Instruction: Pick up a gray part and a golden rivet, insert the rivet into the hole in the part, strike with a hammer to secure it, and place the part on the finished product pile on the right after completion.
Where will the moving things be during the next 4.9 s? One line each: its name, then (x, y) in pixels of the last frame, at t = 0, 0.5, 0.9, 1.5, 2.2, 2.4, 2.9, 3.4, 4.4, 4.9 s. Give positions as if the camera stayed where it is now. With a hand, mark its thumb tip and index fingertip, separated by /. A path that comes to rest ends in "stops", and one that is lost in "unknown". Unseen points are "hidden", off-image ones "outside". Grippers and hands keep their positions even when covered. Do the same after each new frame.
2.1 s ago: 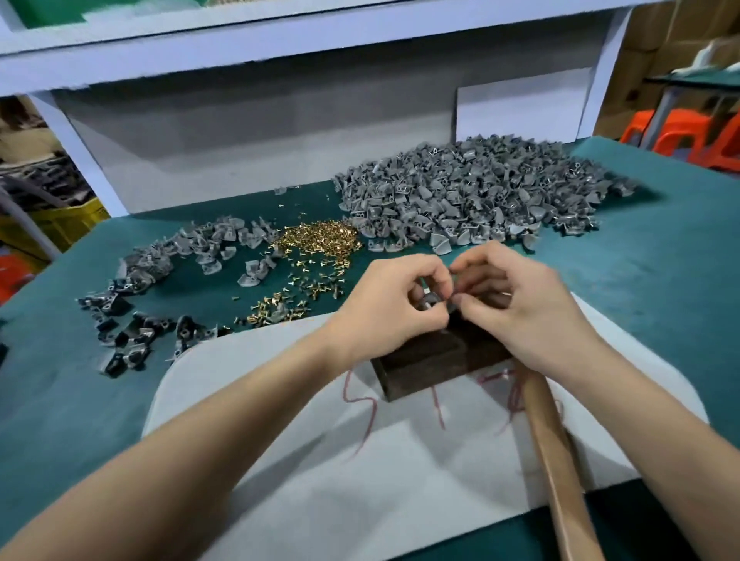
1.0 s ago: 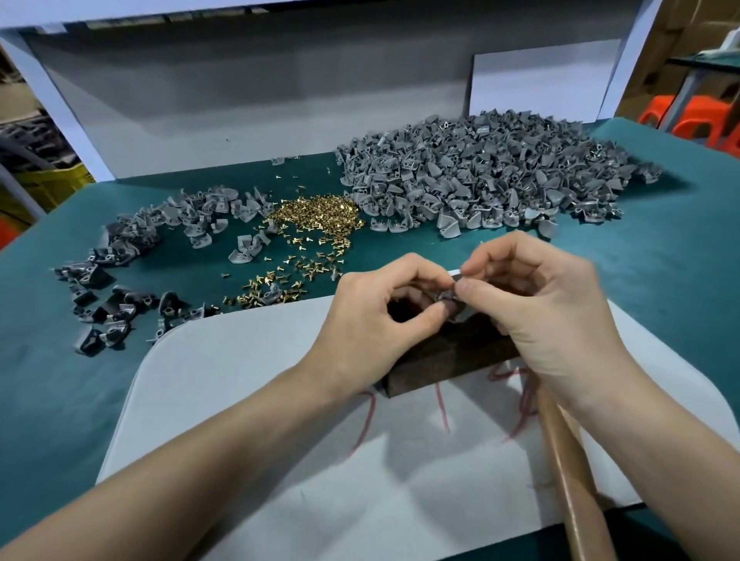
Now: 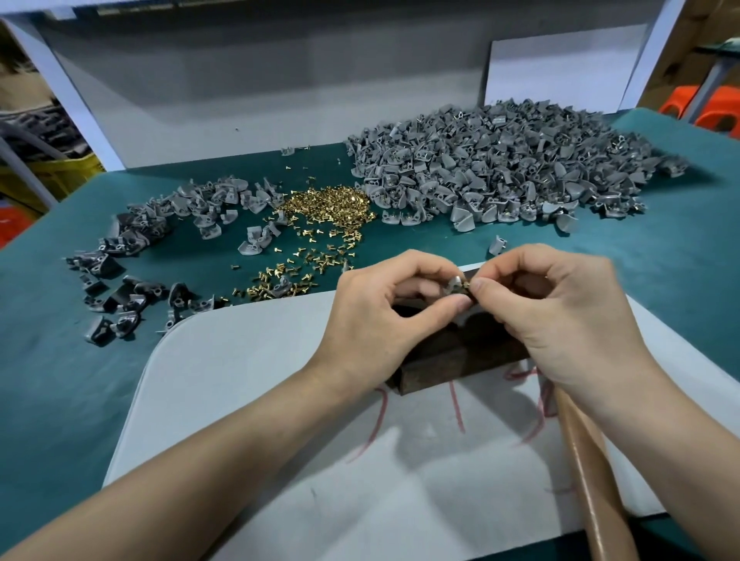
wooden-handled hammer: (577, 426) (577, 426) (577, 426) (577, 426) (577, 426) (577, 426) (577, 426) (577, 426) (590, 394) (703, 330)
small gray plastic part: (456, 286) (462, 280) (457, 279) (458, 279) (457, 286) (457, 287) (457, 290) (460, 290) (453, 309) (442, 291)
golden rivet: (466, 285) (471, 284) (465, 286) (465, 285) (466, 290) (465, 292) (465, 297) (470, 293) (453, 305) (441, 288)
left hand: (463, 300)/(460, 278) (468, 295)/(453, 271) (457, 298)/(454, 260) (456, 297)/(459, 263) (459, 303)/(456, 273) (459, 305)/(455, 276) (458, 311)/(452, 290) (462, 305)/(462, 277) (442, 302)/(439, 300) (430, 291)/(429, 292)
right hand: (462, 280)/(470, 292) (464, 285)/(471, 292) (459, 286)/(469, 292) (461, 284)/(468, 290) (460, 291)/(465, 300) (460, 293)/(466, 303) (460, 301)/(465, 309) (472, 286)/(458, 300) (535, 286)/(564, 322) (578, 190)/(568, 214)

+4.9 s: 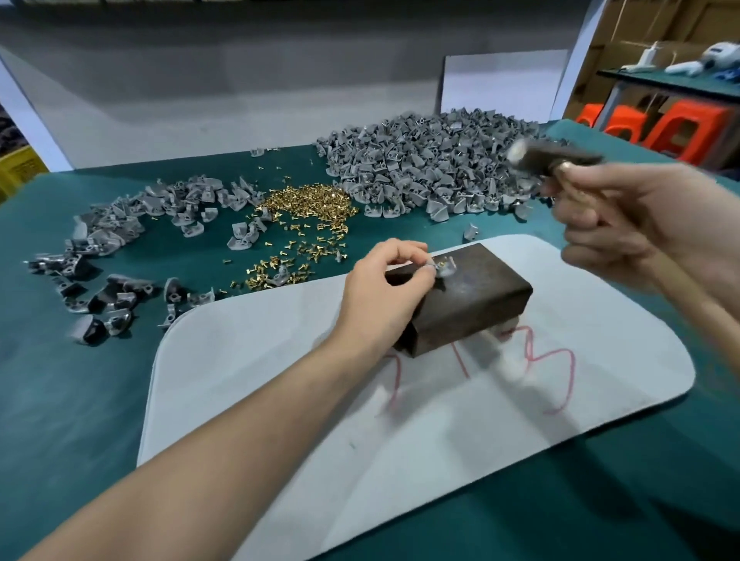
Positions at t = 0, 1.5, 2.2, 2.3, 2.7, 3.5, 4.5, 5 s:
wooden-handled hammer: (659, 264) (581, 311) (610, 298) (576, 334) (581, 327) (591, 307) (605, 297) (597, 325)
right hand: (560, 173)/(551, 193) (472, 216)/(503, 256) (498, 189)/(533, 236) (479, 215)/(505, 257) (478, 233)/(510, 268) (487, 207)/(506, 246) (527, 185)/(519, 225) (529, 250)/(524, 271)

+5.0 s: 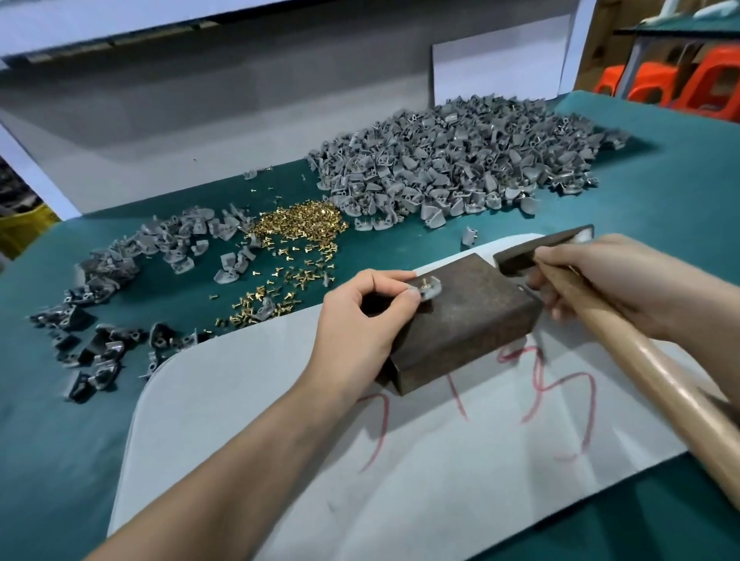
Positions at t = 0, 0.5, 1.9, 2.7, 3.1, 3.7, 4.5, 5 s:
wooden-handled hammer: (619, 335) (596, 393) stops
small gray plastic part: hidden hidden hidden hidden (357, 211) (459, 293) (459, 293) (461, 279)
golden rivet: hidden hidden hidden hidden hidden (448, 268) (463, 259) (463, 271)
left hand: (416, 294)/(416, 302) (421, 292)/(420, 302) (306, 244)/(317, 241) (232, 245)/(250, 247) (349, 213)/(349, 217) (442, 273)/(425, 273) (452, 270)/(457, 256) (451, 279)/(460, 259)
right hand: (531, 252)/(527, 276) (438, 294)/(445, 263) (437, 308)/(425, 262) (439, 307)/(423, 273) (463, 265)/(459, 221) (464, 298)/(450, 285) (461, 267)/(470, 262) (462, 296)/(466, 290)

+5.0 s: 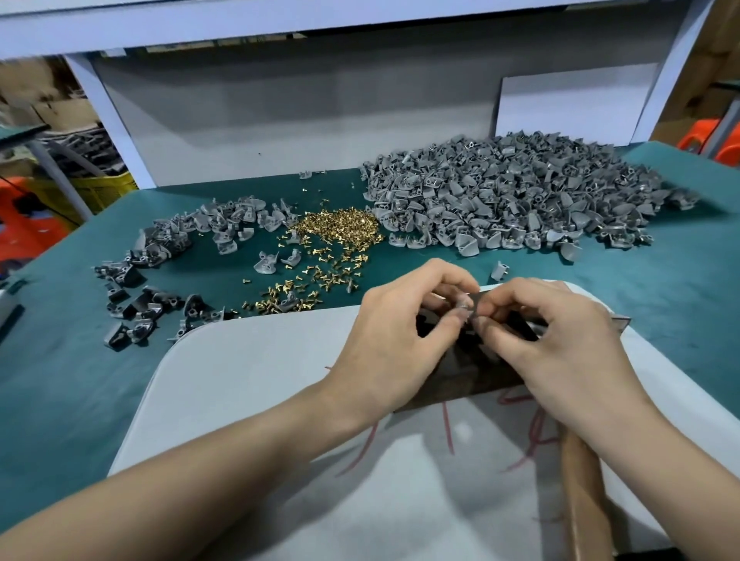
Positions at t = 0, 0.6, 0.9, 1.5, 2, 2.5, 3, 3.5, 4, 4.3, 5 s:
left hand: (462, 310)/(474, 292) (463, 315)/(474, 300) (459, 313)/(463, 299) (468, 323)/(476, 299) (471, 324)/(475, 305) (471, 324)/(475, 305) (471, 324)/(477, 306) (470, 324)/(478, 306) (472, 326)/(478, 308) (470, 324)/(473, 308) (464, 324)/(472, 304)
right hand: (472, 329)/(474, 324) (471, 313)/(476, 321) (469, 316)/(476, 325) (474, 311)/(477, 322) (474, 311)/(475, 321) (475, 313)/(476, 323) (475, 313)/(476, 323) (475, 313)/(479, 317) (473, 313)/(475, 318) (470, 317)/(472, 322) (472, 322)/(470, 321)

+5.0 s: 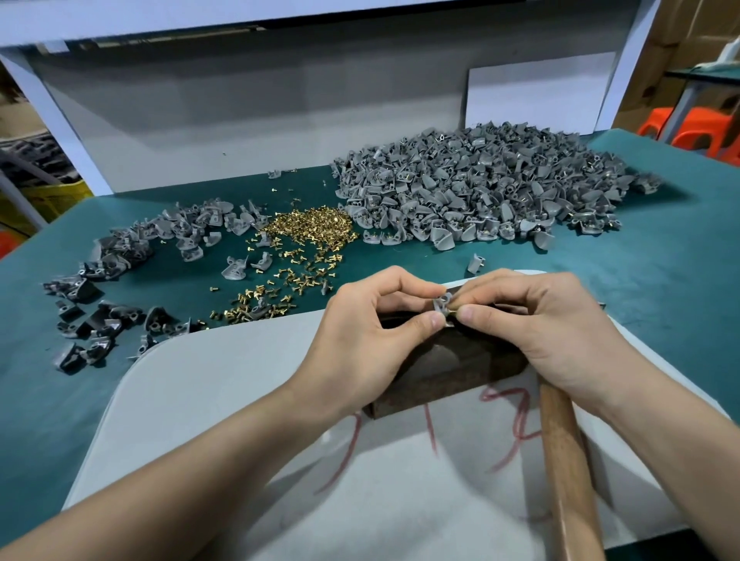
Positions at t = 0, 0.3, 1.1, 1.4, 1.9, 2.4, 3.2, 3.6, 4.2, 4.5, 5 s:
wooden-handled hammer: (561, 430) (561, 430) (690, 448) (622, 402) (562, 394) (567, 380) (590, 368) (582, 371) (573, 374) (581, 392) (584, 384)
small gray plastic part: (443, 308) (445, 308) (432, 312) (425, 309) (427, 310) (429, 309) (428, 310) (427, 316) (430, 315) stops
golden rivet: (452, 311) (452, 311) (433, 308) (425, 306) (428, 306) stops
left hand: (443, 319)/(450, 297) (446, 319)/(449, 298) (430, 308)/(423, 291) (420, 306)/(414, 303) (423, 313)/(415, 315) (426, 314)/(413, 322) (422, 312)/(412, 325) (426, 314)/(418, 325) stops
right hand: (451, 316)/(449, 315) (451, 318)/(447, 315) (562, 308)/(569, 316) (501, 289)/(506, 275) (452, 299)/(465, 281) (461, 231)/(489, 276) (456, 216)/(494, 268) unknown

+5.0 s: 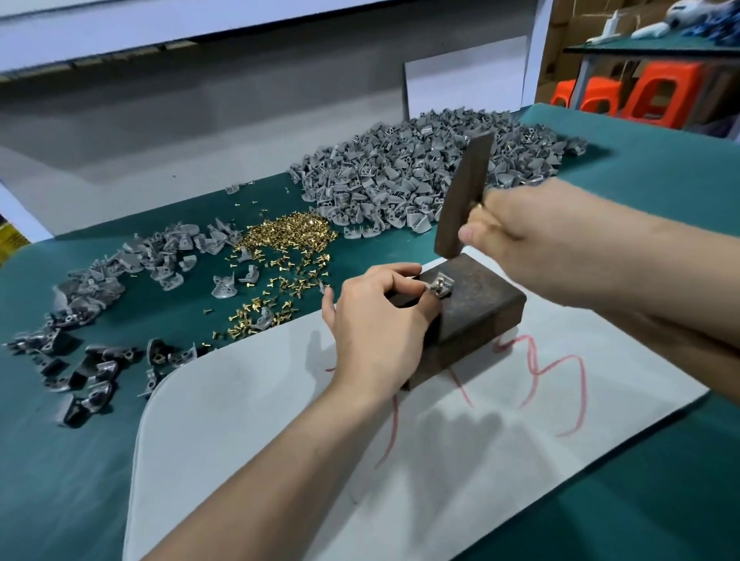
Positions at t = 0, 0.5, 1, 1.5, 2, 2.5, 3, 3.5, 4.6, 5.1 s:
wooden-handled hammer: (595, 308) (588, 308) (599, 310) (601, 306) (601, 338) (655, 422) stops
small gray plastic part: (439, 286) (440, 285) (443, 282) (442, 278) (448, 278) (446, 284) (443, 282) (443, 283) (464, 266) (462, 266)
golden rivet: (439, 283) (438, 285) (444, 281) (443, 278) (452, 282) hidden hidden hidden (470, 267) (467, 269)
left hand: (434, 291)/(437, 301) (441, 289)/(441, 299) (440, 286)/(451, 287) (436, 286)/(433, 283) (440, 290)/(440, 283) (447, 287)/(441, 280) (451, 283)/(449, 275) (444, 286)/(445, 283) (465, 278)/(467, 248) (467, 289)/(459, 259)
right hand: (457, 229)/(496, 257) (455, 223)/(500, 256) (477, 226)/(500, 265) (500, 217)/(503, 255) (517, 263)/(550, 283) (455, 285)/(454, 275) (462, 282)/(456, 277) (460, 280)/(456, 281) (465, 274)/(474, 276) (461, 271)/(471, 274)

